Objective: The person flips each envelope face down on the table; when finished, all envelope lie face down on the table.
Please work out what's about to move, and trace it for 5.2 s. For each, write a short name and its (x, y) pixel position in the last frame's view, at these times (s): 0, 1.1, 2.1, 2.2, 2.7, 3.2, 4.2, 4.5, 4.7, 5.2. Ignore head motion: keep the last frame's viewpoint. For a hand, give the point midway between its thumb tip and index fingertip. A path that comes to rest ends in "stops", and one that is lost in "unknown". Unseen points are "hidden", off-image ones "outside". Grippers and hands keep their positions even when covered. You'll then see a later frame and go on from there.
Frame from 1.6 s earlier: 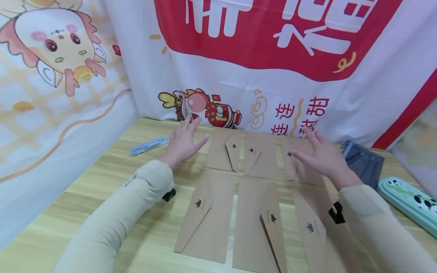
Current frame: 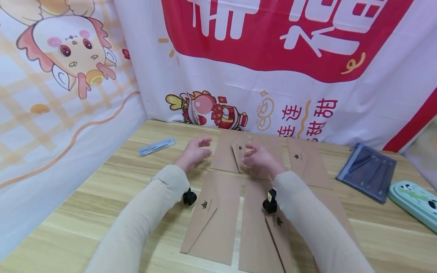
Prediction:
brown paper envelope: (229, 152) (229, 151) (221, 142) (223, 142) (229, 143) (231, 147) (232, 143) (233, 139) (231, 132) (233, 128)
left hand: (208, 146) (211, 152) (211, 136) (215, 135) (226, 135) (228, 135) (227, 134) (229, 130) (227, 132) (215, 141)
right hand: (241, 152) (241, 156) (225, 157) (224, 157) (226, 156) (223, 145) (224, 150) (231, 144) (237, 141) (245, 143)

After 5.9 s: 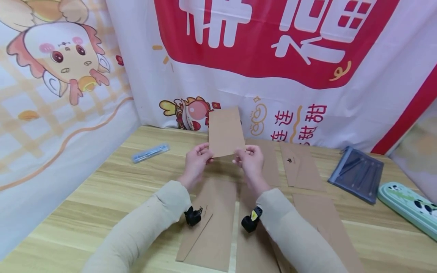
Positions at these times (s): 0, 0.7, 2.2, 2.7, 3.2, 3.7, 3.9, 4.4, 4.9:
brown paper envelope: (226, 132) (223, 145) (220, 152) stops
brown paper envelope: (266, 162) (266, 162) (266, 162) (266, 162) (266, 162) (266, 162) (266, 162) (264, 161) (258, 157)
left hand: (209, 148) (202, 158) (203, 153) (233, 153) (246, 160) (249, 165) (248, 166) (247, 165) (241, 162)
right hand: (236, 149) (233, 162) (237, 157) (253, 156) (271, 163) (274, 169) (273, 169) (273, 169) (266, 168)

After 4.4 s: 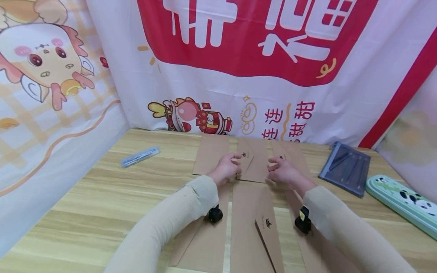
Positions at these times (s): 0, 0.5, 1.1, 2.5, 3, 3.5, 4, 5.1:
brown paper envelope: (253, 160) (247, 156) (235, 152) (240, 151) (241, 151) (240, 150) (239, 147) (236, 137)
left hand: (238, 164) (232, 161) (222, 156) (239, 144) (240, 144) (240, 143) (237, 142) (233, 148)
right hand: (264, 167) (258, 166) (244, 166) (239, 165) (241, 156) (236, 155) (235, 157) (254, 150)

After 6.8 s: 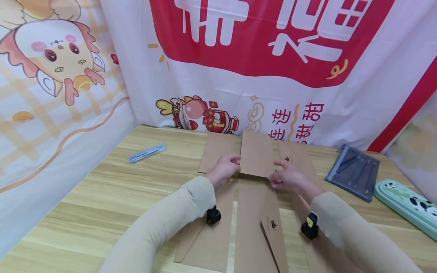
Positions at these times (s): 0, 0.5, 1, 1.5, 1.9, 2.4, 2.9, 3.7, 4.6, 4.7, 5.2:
brown paper envelope: (299, 162) (299, 162) (299, 162) (299, 162) (299, 162) (299, 162) (299, 162) (293, 163) (281, 158) stops
left hand: (238, 163) (237, 166) (237, 167) (251, 160) (269, 162) (276, 169) (281, 175) (281, 172) (270, 162) (271, 161) (284, 157)
right hand: (268, 169) (266, 171) (267, 172) (281, 163) (299, 162) (317, 171) (317, 174) (310, 176) (290, 174) (289, 174) (286, 177)

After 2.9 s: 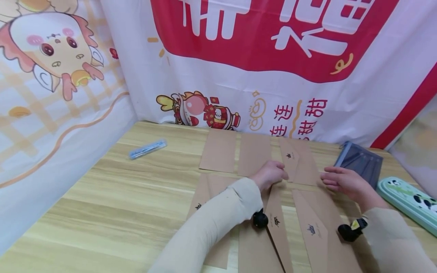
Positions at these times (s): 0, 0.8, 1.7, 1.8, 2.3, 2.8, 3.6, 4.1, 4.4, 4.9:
brown paper envelope: (299, 161) (296, 160) (283, 155) (283, 155) (286, 154) (289, 151) (288, 152) (291, 148) (294, 144) (292, 136)
left hand: (283, 172) (283, 169) (272, 160) (273, 158) (286, 154) (294, 154) (293, 152) (296, 152) (285, 153) (273, 156)
right hand: (319, 171) (313, 173) (293, 171) (292, 171) (288, 174) (288, 174) (288, 161) (298, 162) (304, 158) (308, 158)

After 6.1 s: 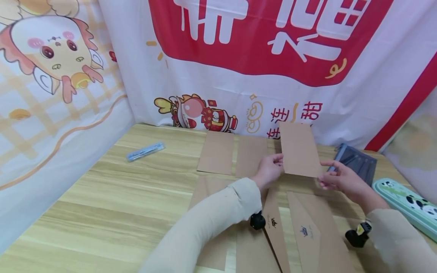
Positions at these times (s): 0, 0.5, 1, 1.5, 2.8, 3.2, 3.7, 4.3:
brown paper envelope: (300, 150) (298, 160) (298, 162) stops
left hand: (279, 163) (279, 170) (281, 174) (277, 170) (205, 169) (185, 184) (188, 190) (185, 188)
right hand: (316, 169) (315, 177) (314, 179) (315, 176) (258, 169) (240, 186) (229, 193) (223, 192)

